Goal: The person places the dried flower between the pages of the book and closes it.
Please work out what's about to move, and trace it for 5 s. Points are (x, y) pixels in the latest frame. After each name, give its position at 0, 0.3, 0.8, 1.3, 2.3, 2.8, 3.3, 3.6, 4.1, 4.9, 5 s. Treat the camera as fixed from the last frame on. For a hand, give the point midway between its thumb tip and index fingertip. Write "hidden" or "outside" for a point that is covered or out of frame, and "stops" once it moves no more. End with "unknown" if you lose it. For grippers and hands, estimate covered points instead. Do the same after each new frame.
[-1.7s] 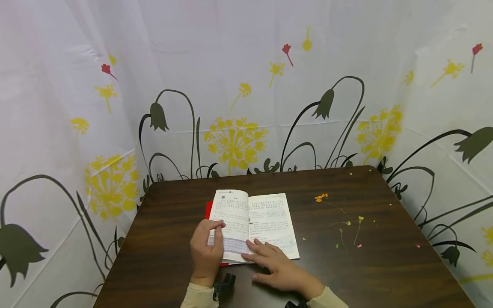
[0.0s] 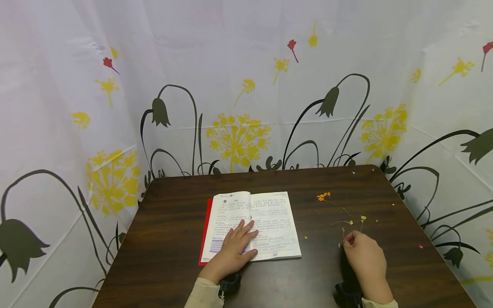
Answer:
thin dried flower stem with tiny bud: (344, 233) (344, 232) (340, 233) (331, 227) (260, 218) (258, 220) (258, 220) (258, 220) hidden hidden hidden
right hand: (330, 241) (333, 240) (334, 241) (323, 235) (254, 219) (269, 229) (276, 243) (275, 238) (259, 239) (246, 263) (247, 263)

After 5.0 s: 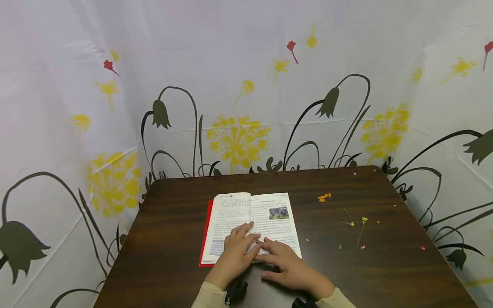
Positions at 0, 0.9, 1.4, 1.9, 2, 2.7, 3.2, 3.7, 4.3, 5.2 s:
yellow-green dried flower with straight stem: (363, 228) (363, 228) (363, 228) (363, 228) (363, 225) (359, 222) (365, 215) (350, 210) (272, 215) (266, 221)
right hand: (247, 264) (284, 244) (366, 216) (355, 229) (351, 231) (347, 235) (351, 227) (338, 216) (264, 224) (258, 224)

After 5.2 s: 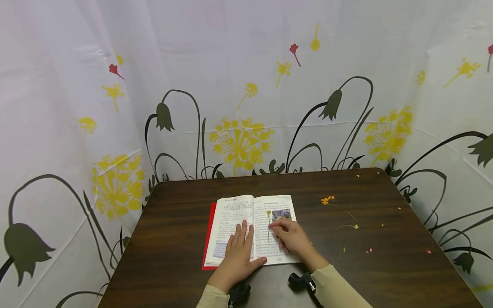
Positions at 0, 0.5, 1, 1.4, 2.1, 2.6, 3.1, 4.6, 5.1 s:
right hand: (261, 226) (272, 236) (281, 247) (280, 234) (255, 251) (248, 268) (250, 270) (338, 207) (337, 212)

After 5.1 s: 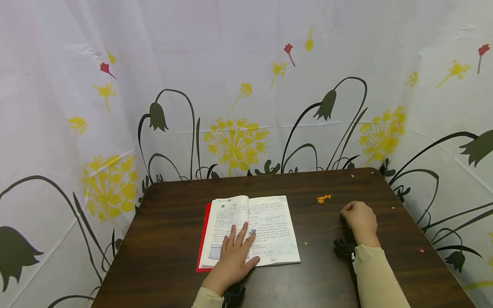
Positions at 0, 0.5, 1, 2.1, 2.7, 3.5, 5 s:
orange dried flower sprig: (327, 202) (332, 196) (323, 186) (263, 213) (258, 216) stops
right hand: (332, 212) (331, 209) (321, 198) (257, 228) (250, 234) (262, 242) (270, 233)

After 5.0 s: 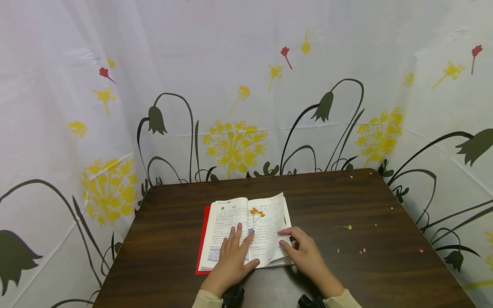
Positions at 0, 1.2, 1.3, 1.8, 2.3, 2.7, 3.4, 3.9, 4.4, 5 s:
small yellow dried flower with curved stem: (347, 227) (347, 227) (347, 227) (347, 227) (344, 221) (341, 217) (328, 222) (326, 225) (322, 221) hidden
left hand: (247, 244) (246, 234) (246, 236) (246, 238) stops
right hand: (269, 235) (241, 275) (242, 275) (245, 274) (310, 226) (317, 226) (320, 229) (323, 235) (313, 228) unknown

